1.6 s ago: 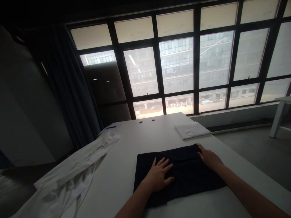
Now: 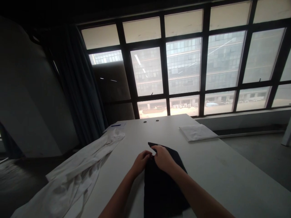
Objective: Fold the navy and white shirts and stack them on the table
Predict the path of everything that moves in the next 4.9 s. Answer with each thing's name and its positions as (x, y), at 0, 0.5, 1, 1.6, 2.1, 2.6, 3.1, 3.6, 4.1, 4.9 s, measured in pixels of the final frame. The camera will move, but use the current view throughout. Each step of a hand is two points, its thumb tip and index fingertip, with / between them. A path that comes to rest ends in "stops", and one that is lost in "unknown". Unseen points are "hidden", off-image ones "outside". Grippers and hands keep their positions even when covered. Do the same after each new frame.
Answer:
navy shirt: (164, 185) (164, 188) (167, 184) (167, 184) (166, 185) (165, 177) (161, 170) (161, 169) (161, 170) (164, 178)
left hand: (151, 154)/(154, 155) (150, 158)/(149, 156) (149, 156)/(148, 159) (148, 157)/(148, 159) (167, 185)/(163, 165) (170, 197)/(161, 165) (172, 199)/(172, 193) (169, 189)/(171, 190) (174, 196)/(172, 196) (164, 205)/(168, 181)
right hand: (157, 155)/(152, 148) (157, 157)/(156, 156) (173, 153)/(174, 156) (174, 153)/(175, 154) (163, 168)/(161, 159) (178, 158)/(178, 155) (188, 194)/(184, 187) (192, 188)/(183, 186) (190, 191)/(185, 192) (168, 185)/(162, 179)

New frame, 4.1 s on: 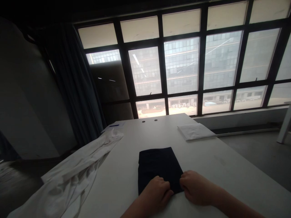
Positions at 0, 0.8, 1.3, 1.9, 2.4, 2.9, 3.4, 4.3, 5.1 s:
navy shirt: (159, 170) (161, 177) (162, 180) (161, 181) (161, 175) (160, 164) (157, 165) (159, 176) (162, 164)
left hand: (171, 195)/(169, 195) (161, 204)/(165, 180) (160, 199)/(163, 180) (155, 166)/(151, 155) (150, 174)/(154, 166) (147, 186)/(158, 174) (145, 174)/(150, 168) (145, 167)/(144, 161) (152, 182)/(157, 177)
right hand: (187, 190)/(182, 190) (165, 183)/(160, 179) (158, 161)/(155, 152) (166, 155)/(161, 151) (153, 211)/(153, 195) (166, 183)/(164, 176) (172, 171)/(164, 168) (160, 190)/(157, 172) (164, 190)/(158, 172)

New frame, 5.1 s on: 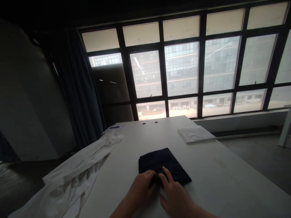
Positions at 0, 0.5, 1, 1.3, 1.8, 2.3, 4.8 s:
navy shirt: (163, 167) (160, 165) (195, 160) (199, 136) (194, 130) (196, 132) (196, 132)
white long-sleeved shirt: (78, 170) (78, 170) (78, 170) (78, 170) (78, 170) (78, 170) (154, 177)
left hand: (153, 184)/(157, 179) (152, 186)/(157, 173) (154, 183)/(157, 177) (154, 183)/(158, 176) (155, 183)/(159, 176) (156, 183)/(160, 179) unknown
right hand: (164, 193)/(159, 175) (173, 172)/(166, 167) (201, 148)/(199, 145) (198, 120)/(199, 119) (199, 138)/(198, 135) (192, 148)/(196, 142) (185, 162)/(183, 165)

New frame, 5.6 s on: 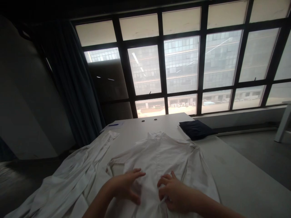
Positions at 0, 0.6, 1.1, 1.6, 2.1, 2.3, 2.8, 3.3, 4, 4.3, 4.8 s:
white long-sleeved shirt: (157, 173) (159, 171) (157, 177) (157, 180) (157, 181) (158, 181) (161, 181) (163, 182) (162, 176) (162, 176) (158, 165)
left hand: (137, 203)/(143, 171) (139, 217)/(147, 179) (155, 184)/(155, 168) (148, 171)/(144, 159) (145, 168)/(142, 158) (142, 166)/(138, 158) (140, 189)/(138, 173) outside/(155, 207) (155, 197)/(158, 186) (137, 181)/(136, 163) (134, 160)/(128, 155)
right hand: (169, 204)/(161, 203) (174, 169)/(171, 162) (163, 204)/(155, 200) (170, 181)/(172, 179) (172, 159)/(174, 164) (183, 164)/(183, 163) (184, 166)/(190, 163) (192, 151)/(190, 145) (163, 132)/(160, 126) (146, 201)/(146, 185) (176, 183)/(170, 167)

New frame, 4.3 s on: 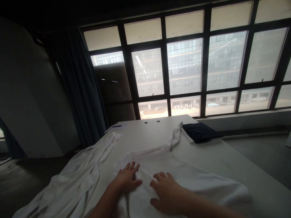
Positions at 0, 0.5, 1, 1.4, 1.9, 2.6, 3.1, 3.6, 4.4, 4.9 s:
white long-sleeved shirt: (166, 179) (161, 167) (160, 159) (158, 158) (160, 159) (160, 161) (160, 160) (160, 162) (156, 166) (157, 164)
left hand: (140, 183)/(139, 164) (137, 162)/(132, 156) (137, 168)/(136, 159) (131, 163)/(132, 165) (146, 175)/(145, 164) (150, 184)/(153, 169) (157, 192)/(157, 182) (148, 173)/(152, 170) (138, 174)/(140, 184) (152, 187)/(149, 166)
right hand: (150, 204)/(149, 188) (180, 186)/(174, 170) (183, 153)/(180, 149) (166, 173)/(164, 163) (157, 196)/(148, 186) (162, 179)/(163, 171) (166, 169)/(165, 171) (161, 172)/(164, 167) (194, 183)/(186, 178) (180, 169)/(176, 162)

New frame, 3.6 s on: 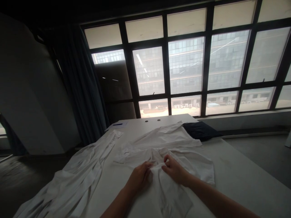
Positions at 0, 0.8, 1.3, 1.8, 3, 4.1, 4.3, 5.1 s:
white long-sleeved shirt: (161, 159) (157, 163) (158, 161) (156, 163) (164, 176) (169, 183) (170, 186) (172, 185)
left hand: (149, 170)/(154, 167) (140, 170)/(141, 180) (153, 183)/(150, 163) (144, 207)/(146, 169) (154, 215)/(158, 198) (142, 180)/(141, 167) (166, 177)/(164, 162) (145, 185)/(146, 168)
right hand: (162, 168)/(165, 164) (195, 178)/(187, 173) (180, 166)/(177, 160) (196, 166)/(185, 162) (197, 191)/(194, 182) (198, 169)/(197, 160) (174, 168)/(170, 158) (199, 167)/(200, 160)

